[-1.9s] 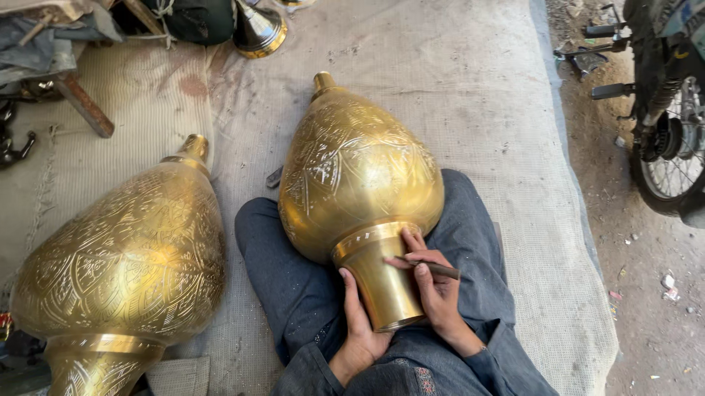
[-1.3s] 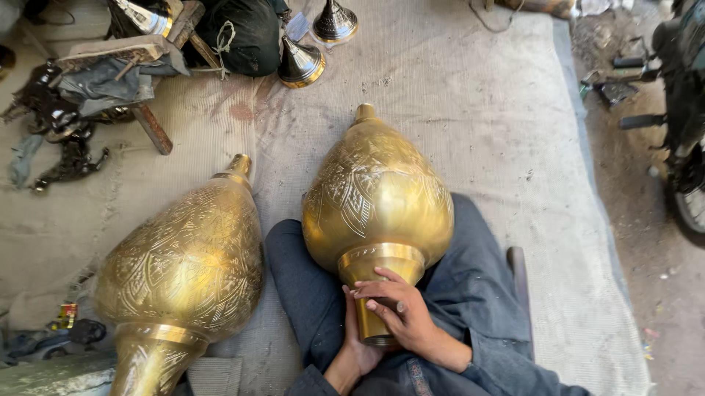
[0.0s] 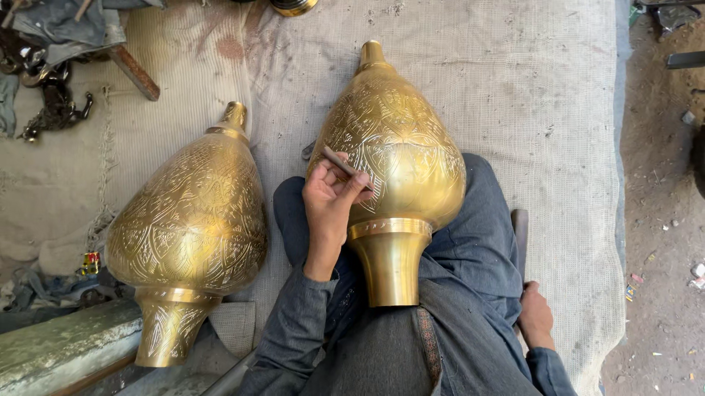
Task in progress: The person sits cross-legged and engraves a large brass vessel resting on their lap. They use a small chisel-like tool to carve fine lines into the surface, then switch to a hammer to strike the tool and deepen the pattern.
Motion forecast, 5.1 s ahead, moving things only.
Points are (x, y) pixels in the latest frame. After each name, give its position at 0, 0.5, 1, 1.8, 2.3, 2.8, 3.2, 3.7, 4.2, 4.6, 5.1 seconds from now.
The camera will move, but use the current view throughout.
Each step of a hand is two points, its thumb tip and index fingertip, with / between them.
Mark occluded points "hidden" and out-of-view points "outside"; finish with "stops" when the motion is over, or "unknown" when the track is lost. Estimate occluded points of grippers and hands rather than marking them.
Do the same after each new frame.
small metal chisel: (346, 167) (354, 160) (380, 150) (375, 150) (376, 158) (375, 162) (375, 162) (376, 172) (371, 177) hidden hidden
flat wooden striking bar: (520, 259) (549, 229) (519, 182) (484, 156) (483, 164) (465, 174) (469, 177) (484, 194) (460, 190) (451, 188) (474, 211)
left hand: (363, 174)/(349, 154) (367, 165)/(354, 145) (389, 164)/(380, 127) (390, 162)/(374, 130) (389, 167)/(372, 134) (389, 172)/(375, 145) (390, 174)/(375, 147) (391, 177)/(380, 158) (384, 185)/(368, 163) (389, 180)/(379, 172) (388, 187)/(379, 176)
right hand: (509, 279)/(524, 276) (518, 244)/(547, 237) (508, 194)/(505, 151) (472, 179)/(457, 128) (459, 183)/(443, 133) (457, 199)/(441, 149) (461, 205)/(445, 154) (459, 212)/(443, 168) (456, 218)/(446, 163) (456, 217)/(440, 169) (461, 220)/(433, 177)

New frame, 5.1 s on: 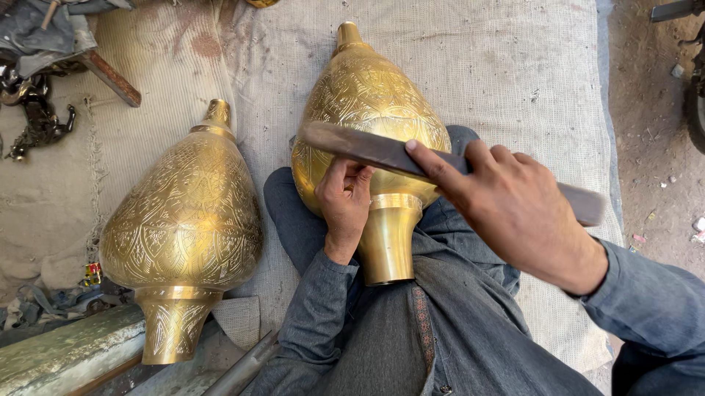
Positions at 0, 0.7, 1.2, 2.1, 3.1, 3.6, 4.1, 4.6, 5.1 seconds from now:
small metal chisel: hidden hidden hidden hidden hidden hidden (358, 189) (335, 183) (312, 176)
flat wooden striking bar: (452, 172) (443, 182) (418, 179) (434, 198) (458, 186) (433, 191) (417, 202) (452, 196) (468, 182)
left hand: (374, 165)/(364, 155) (370, 170)/(360, 165) (369, 171)/(362, 166) (365, 182)/(362, 180) (372, 187)/(363, 177) (371, 188)/(369, 185) (381, 192)/(374, 182) (375, 186)/(371, 187) (327, 177)/(307, 166)
right hand: (446, 188)/(413, 147) (448, 199)/(407, 163) (446, 201)/(409, 164) (451, 213)/(404, 184) (446, 204)/(455, 176) (437, 195)/(444, 178) (436, 196)/(442, 182) (445, 194)/(446, 184) (465, 201)/(477, 164)

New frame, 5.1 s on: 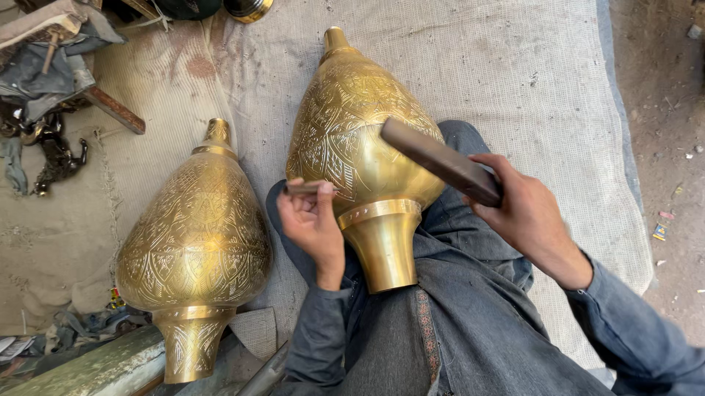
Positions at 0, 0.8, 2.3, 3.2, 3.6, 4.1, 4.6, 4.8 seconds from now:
small metal chisel: (310, 188) (389, 128) (391, 133) (393, 138) (396, 143) (392, 147) (397, 149) (398, 149)
flat wooden striking bar: (468, 178) (493, 142) (506, 135) (515, 162) (502, 171) (505, 174) (504, 186) (494, 189)
left hand: (325, 188)/(304, 178) (398, 144)/(392, 108) (400, 151)/(393, 115) (400, 155)/(396, 121) (403, 160)/(398, 127) (400, 164)/(399, 130) stops
right hand: (467, 199)/(477, 159) (476, 175)/(490, 112) (496, 179)/(493, 114) (490, 187)/(497, 123) (484, 197)/(491, 133) (491, 206)/(503, 159) (477, 211)/(504, 189) (478, 209)/(498, 184)

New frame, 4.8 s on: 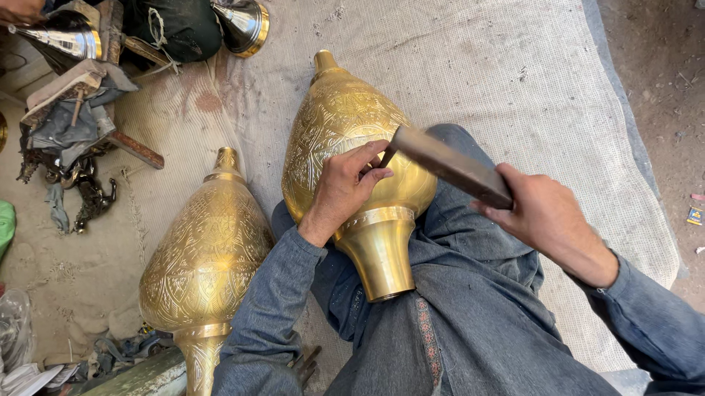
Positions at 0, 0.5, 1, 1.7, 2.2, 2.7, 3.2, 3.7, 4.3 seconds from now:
small metal chisel: (386, 158) (386, 164) (382, 168) (387, 172) (388, 179) (387, 182) (383, 182) (386, 188) (398, 183)
flat wooden striking bar: (487, 187) (487, 183) (498, 192) (491, 195) (477, 208) (482, 216) (491, 216) (486, 215) (476, 212)
left hand: (393, 173)/(389, 141) (392, 178)/(391, 149) (390, 182)/(387, 155) (391, 186)/(390, 161) (392, 192)/(393, 167) (389, 196)/(393, 173) (390, 196)/(391, 174) (390, 196)/(390, 179) (397, 194)/(401, 171)
right hand: (472, 209)/(491, 182) (472, 209)/(491, 194) (469, 212)/(491, 192) (466, 221)/(489, 205) (463, 227)/(485, 206) (460, 234)/(487, 218) (460, 238)/(483, 218) (460, 238)/(485, 220) (462, 234)/(488, 219)

